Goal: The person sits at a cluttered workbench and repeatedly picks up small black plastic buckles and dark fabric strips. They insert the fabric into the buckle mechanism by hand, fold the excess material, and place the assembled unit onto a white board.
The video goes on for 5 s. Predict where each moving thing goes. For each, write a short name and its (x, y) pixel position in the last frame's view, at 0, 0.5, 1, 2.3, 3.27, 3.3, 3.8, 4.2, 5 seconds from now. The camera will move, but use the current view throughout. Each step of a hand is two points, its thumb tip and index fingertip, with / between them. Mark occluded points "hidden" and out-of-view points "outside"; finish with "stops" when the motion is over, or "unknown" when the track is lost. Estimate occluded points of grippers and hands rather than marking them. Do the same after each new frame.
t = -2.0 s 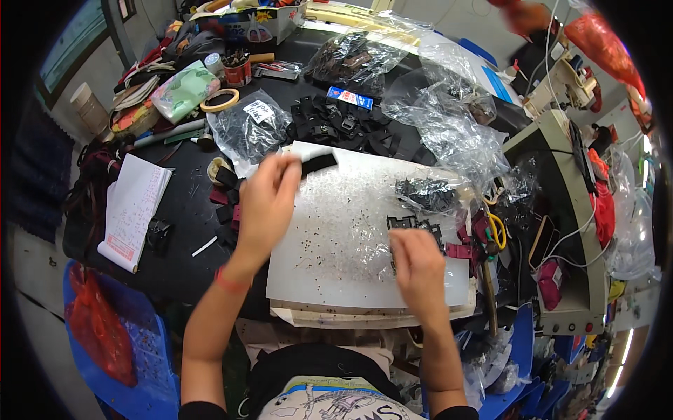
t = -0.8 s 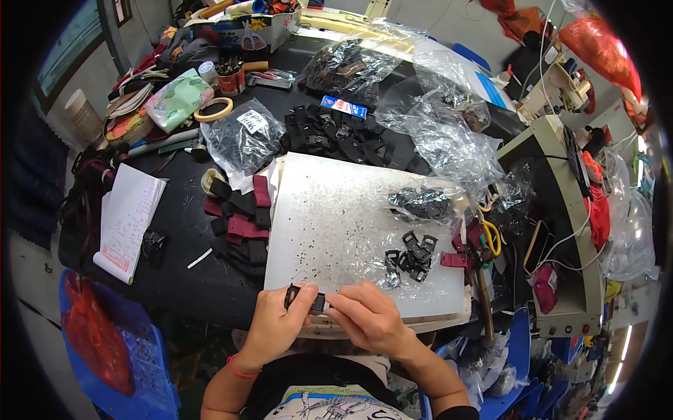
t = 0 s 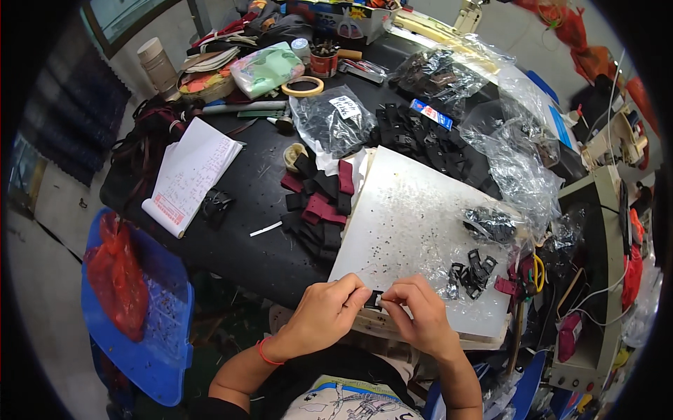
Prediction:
black plastic buckle: (373, 300) (363, 287) (381, 260) (395, 277) (393, 289) (395, 292) (394, 295) hidden hidden
black fabric strip: (296, 201) (296, 201) (290, 198) (378, 267) (378, 290) (377, 293) (389, 291) (379, 279) (368, 288)
left hand: (366, 291)/(358, 295) (369, 289)/(348, 250) (290, 202)/(286, 186) (375, 285)/(373, 260) (381, 298)/(382, 254) (380, 295)/(382, 252) (389, 298)/(391, 292) (378, 288)/(377, 278) (360, 291)/(367, 272)
right hand: (382, 309)/(384, 290) (377, 299)/(382, 285) (370, 283)/(377, 269) (396, 288)/(417, 275) (396, 297)/(403, 289) (399, 300)/(405, 292) (400, 289)/(401, 286) (388, 278)/(390, 277) (385, 286)/(392, 287)

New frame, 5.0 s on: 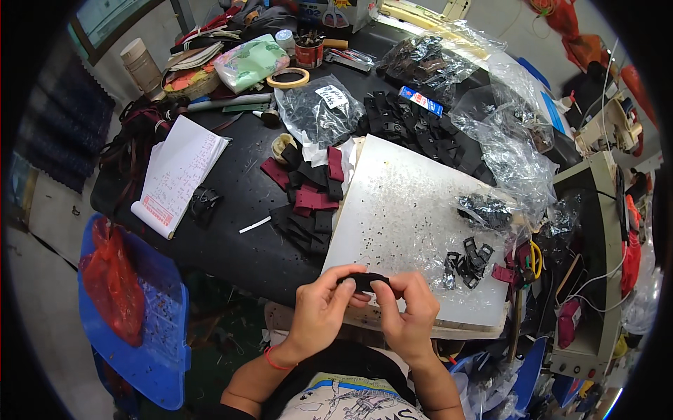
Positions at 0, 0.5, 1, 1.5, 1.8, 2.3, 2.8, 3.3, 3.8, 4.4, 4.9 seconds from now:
black fabric strip: (363, 281) (366, 283) (359, 290) (358, 294) (368, 283) (361, 291) (364, 290) (365, 293) (369, 291) (369, 294) (362, 297)
left hand: (354, 285)/(362, 265) (359, 292)/(369, 270) (366, 305)/(373, 273) (368, 307)/(371, 276) (362, 287)/(368, 279) (357, 295)/(355, 291) (358, 294)/(357, 295) (360, 296)/(357, 295) (360, 292)/(360, 297) (365, 292)/(364, 295) (368, 297)/(367, 289)
right hand: (380, 279)/(388, 280) (386, 271)/(392, 279) (395, 296)/(393, 275) (394, 293)/(394, 271) (389, 291)/(391, 276) (376, 298)/(379, 281) (374, 298)/(379, 285) (374, 302)/(383, 291) (375, 300)/(379, 293) (380, 303)/(385, 282) (384, 292)/(387, 287)

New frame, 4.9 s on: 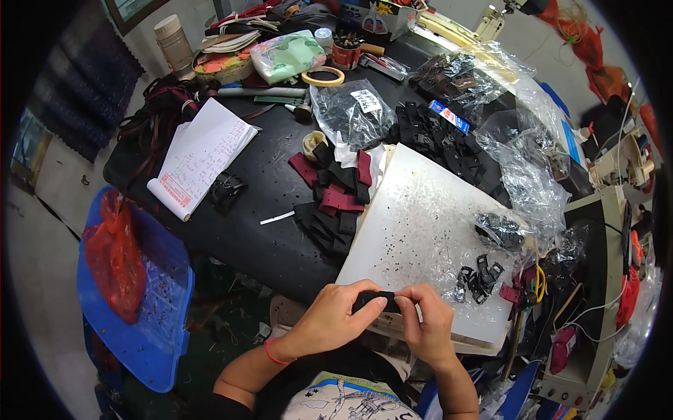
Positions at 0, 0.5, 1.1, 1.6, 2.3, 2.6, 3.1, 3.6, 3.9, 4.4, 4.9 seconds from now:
black plastic buckle: hidden hidden hidden hidden hidden hidden (393, 290) (391, 297) (417, 295) (384, 311) (378, 306)
black fabric strip: (376, 300) (376, 288) (372, 299) (374, 308) (378, 315) (377, 297) (380, 285) (386, 291) (398, 300) (362, 229) (382, 271)
left hand: (383, 301)/(382, 293) (377, 296)/(379, 286) (370, 306)/(355, 313) (365, 316)/(345, 320) (370, 318)/(373, 335) (376, 288)/(385, 295) (376, 291)/(386, 274) (374, 290)/(385, 275) (381, 300)/(393, 270) (351, 252)/(352, 238) (373, 276)/(377, 263)
right hand: (398, 298)/(401, 293) (390, 287)/(396, 279) (400, 315)/(394, 293) (393, 313)/(386, 298) (390, 322)/(387, 307) (397, 308)/(399, 288) (405, 290)/(407, 276) (390, 309)/(402, 283) (406, 309)/(423, 281) (383, 319)/(389, 299) (383, 312)/(386, 299)

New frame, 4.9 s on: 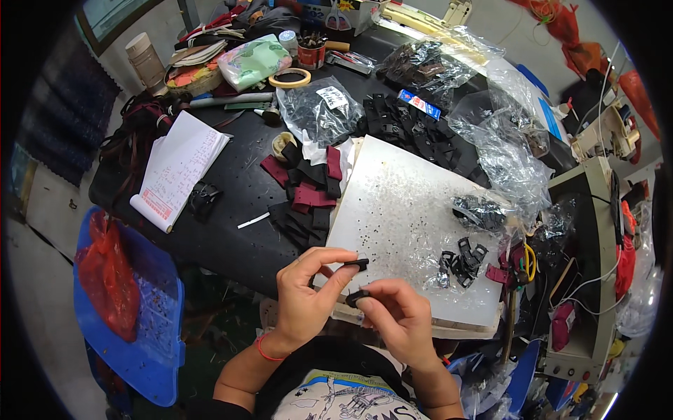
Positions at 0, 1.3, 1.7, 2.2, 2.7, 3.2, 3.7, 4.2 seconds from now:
black plastic buckle: (356, 298) (381, 297) (370, 297) hidden hidden hidden hidden hidden
black fabric strip: (356, 264) (379, 286) (371, 292) (378, 308) (370, 290) (363, 279) (357, 286) (379, 198)
left hand: (348, 269)/(351, 256) (368, 314)/(375, 283) (366, 309)/(375, 276) (364, 311)/(382, 301) (371, 298)/(377, 288) (359, 293)/(362, 265) (350, 293)/(358, 268) (344, 275)/(338, 238)
right hand: (362, 304)/(364, 291) (385, 300)/(397, 282) (378, 296)/(388, 279) (389, 297)/(389, 276) (384, 289)/(381, 278) (379, 277)/(381, 273) (368, 286)/(375, 282) (391, 207)/(407, 203)

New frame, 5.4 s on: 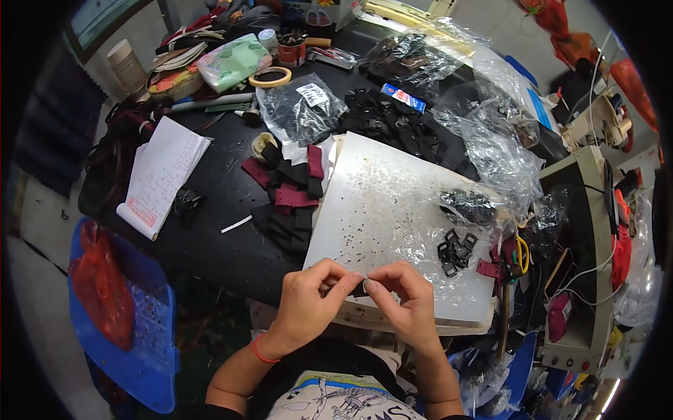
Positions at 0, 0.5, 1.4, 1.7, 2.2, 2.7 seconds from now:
black plastic buckle: (357, 288) (341, 287) (335, 305) (346, 281) (382, 267) (353, 261)
black fabric strip: (271, 154) (271, 154) (271, 154) (271, 154) (308, 198) (351, 250)
left hand: (353, 270)/(349, 277) (343, 267)/(337, 285) (333, 294)/(339, 307) (309, 231)/(326, 241) (276, 175)/(277, 163) (338, 255)/(347, 243)
right hand: (371, 283)/(372, 272) (360, 301)/(361, 283) (350, 315)/(350, 299) (370, 289)/(375, 280) (377, 284)/(385, 267) (358, 266)/(362, 255)

